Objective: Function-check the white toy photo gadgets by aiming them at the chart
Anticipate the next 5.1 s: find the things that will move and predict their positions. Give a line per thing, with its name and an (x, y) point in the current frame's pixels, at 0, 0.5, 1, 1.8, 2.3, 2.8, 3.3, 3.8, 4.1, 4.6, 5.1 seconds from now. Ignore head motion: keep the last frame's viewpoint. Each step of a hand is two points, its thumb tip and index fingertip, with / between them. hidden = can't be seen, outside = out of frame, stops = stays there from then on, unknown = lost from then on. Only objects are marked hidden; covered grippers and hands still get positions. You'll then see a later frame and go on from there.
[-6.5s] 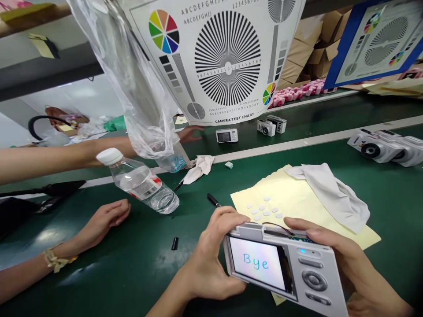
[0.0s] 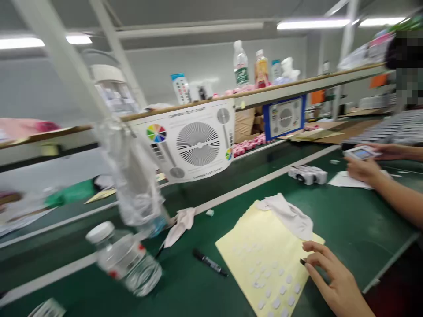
white toy camera: (301, 174) (301, 174) (301, 174) (274, 216) (265, 301) outside outside outside outside outside outside
small black memory card: (303, 262) (310, 256) (315, 253) (323, 247) (280, 275) (280, 308) hidden hidden hidden hidden hidden
right hand: (308, 262)/(309, 272) (313, 254)/(315, 266) (342, 206)/(332, 201) (325, 237)/(322, 247) (280, 271)/(284, 278) (281, 305)/outside (275, 297)/(283, 314) (283, 315)/(271, 273) outside/(272, 274) unknown

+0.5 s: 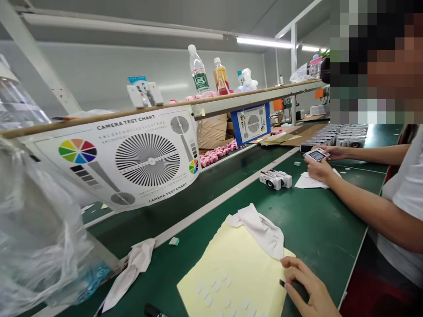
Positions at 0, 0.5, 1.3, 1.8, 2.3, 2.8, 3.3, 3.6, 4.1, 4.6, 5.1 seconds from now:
white toy camera: (270, 180) (270, 180) (243, 238) outside outside outside outside outside outside outside outside
small black memory card: (282, 283) (286, 279) (293, 272) outside outside hidden hidden hidden hidden hidden hidden
right hand: (285, 280)/(288, 294) (304, 220)/(295, 214) (293, 259)/(292, 271) outside outside outside outside outside unknown

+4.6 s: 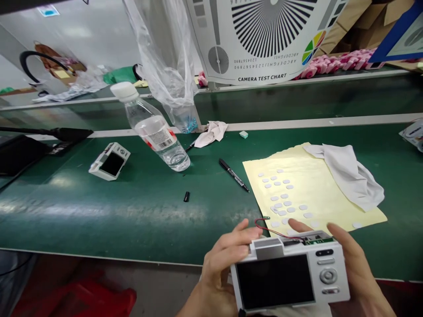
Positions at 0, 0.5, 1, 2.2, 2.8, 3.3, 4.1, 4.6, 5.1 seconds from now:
white toy camera: (290, 275) (275, 258) (275, 257) (276, 248) (278, 246) (273, 245) (276, 248) stops
left hand: (266, 302)/(248, 252) (263, 290)/(251, 239) (272, 294)/(253, 230) (277, 291)/(253, 226) (277, 286)/(252, 223) (269, 276)/(250, 222) (270, 277)/(252, 223) (268, 274)/(252, 224) (264, 268)/(252, 226)

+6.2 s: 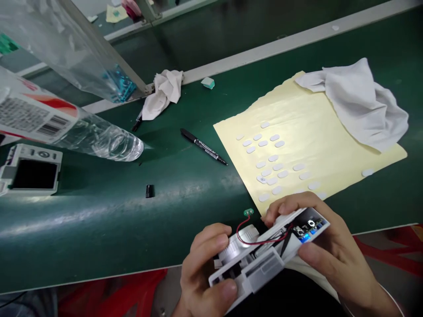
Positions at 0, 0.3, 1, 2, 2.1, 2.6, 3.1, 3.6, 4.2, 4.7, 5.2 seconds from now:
white toy camera: (268, 254) (270, 253) (272, 280) (253, 240) stops
right hand: (297, 243)/(283, 220) (327, 230)/(282, 214) (300, 266)/(296, 250) (283, 229)/(270, 198) (283, 229)/(270, 198) (283, 227)/(268, 194) (284, 232)/(269, 196) (283, 233)/(268, 196) (281, 229)/(267, 187) (280, 218)/(267, 196) (282, 221)/(266, 199)

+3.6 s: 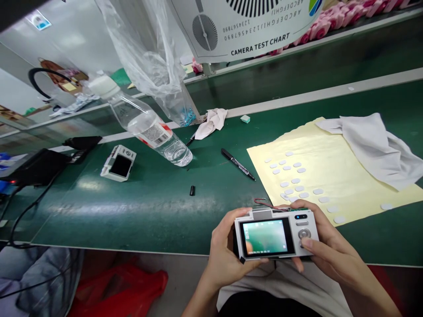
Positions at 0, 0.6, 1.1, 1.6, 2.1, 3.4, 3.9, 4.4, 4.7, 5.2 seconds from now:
white toy camera: (276, 234) (276, 235) (277, 235) (277, 236) (278, 236) (279, 245) stops
left hand: (275, 265)/(249, 212) (276, 265)/(250, 213) (274, 264)/(251, 214) (274, 264)/(250, 215) (275, 266)/(251, 215) (277, 283)/(254, 223) (277, 283)/(253, 222) stops
right hand: (302, 233)/(290, 207) (300, 232)/(289, 201) (300, 222)/(289, 206) (302, 224)/(288, 208) (302, 224)/(289, 208) (300, 227)/(289, 216) (299, 225)/(288, 215) (302, 222)/(286, 213) stops

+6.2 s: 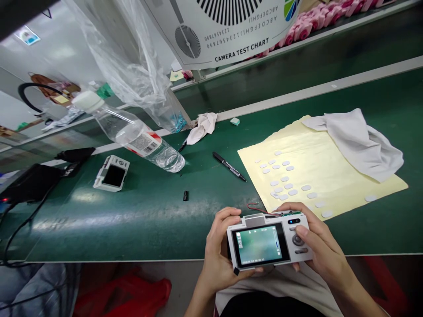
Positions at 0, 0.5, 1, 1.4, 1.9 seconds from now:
white toy camera: (269, 241) (269, 242) (269, 242) (268, 239) (272, 256)
left hand: (267, 277)/(242, 219) (266, 276)/(242, 220) (266, 277)/(241, 219) (263, 265)/(237, 213) (248, 283)/(252, 235)
right hand: (291, 221)/(276, 211) (291, 222)/(277, 212) (291, 222)/(276, 212) (287, 219)/(277, 209) (280, 235)/(271, 222)

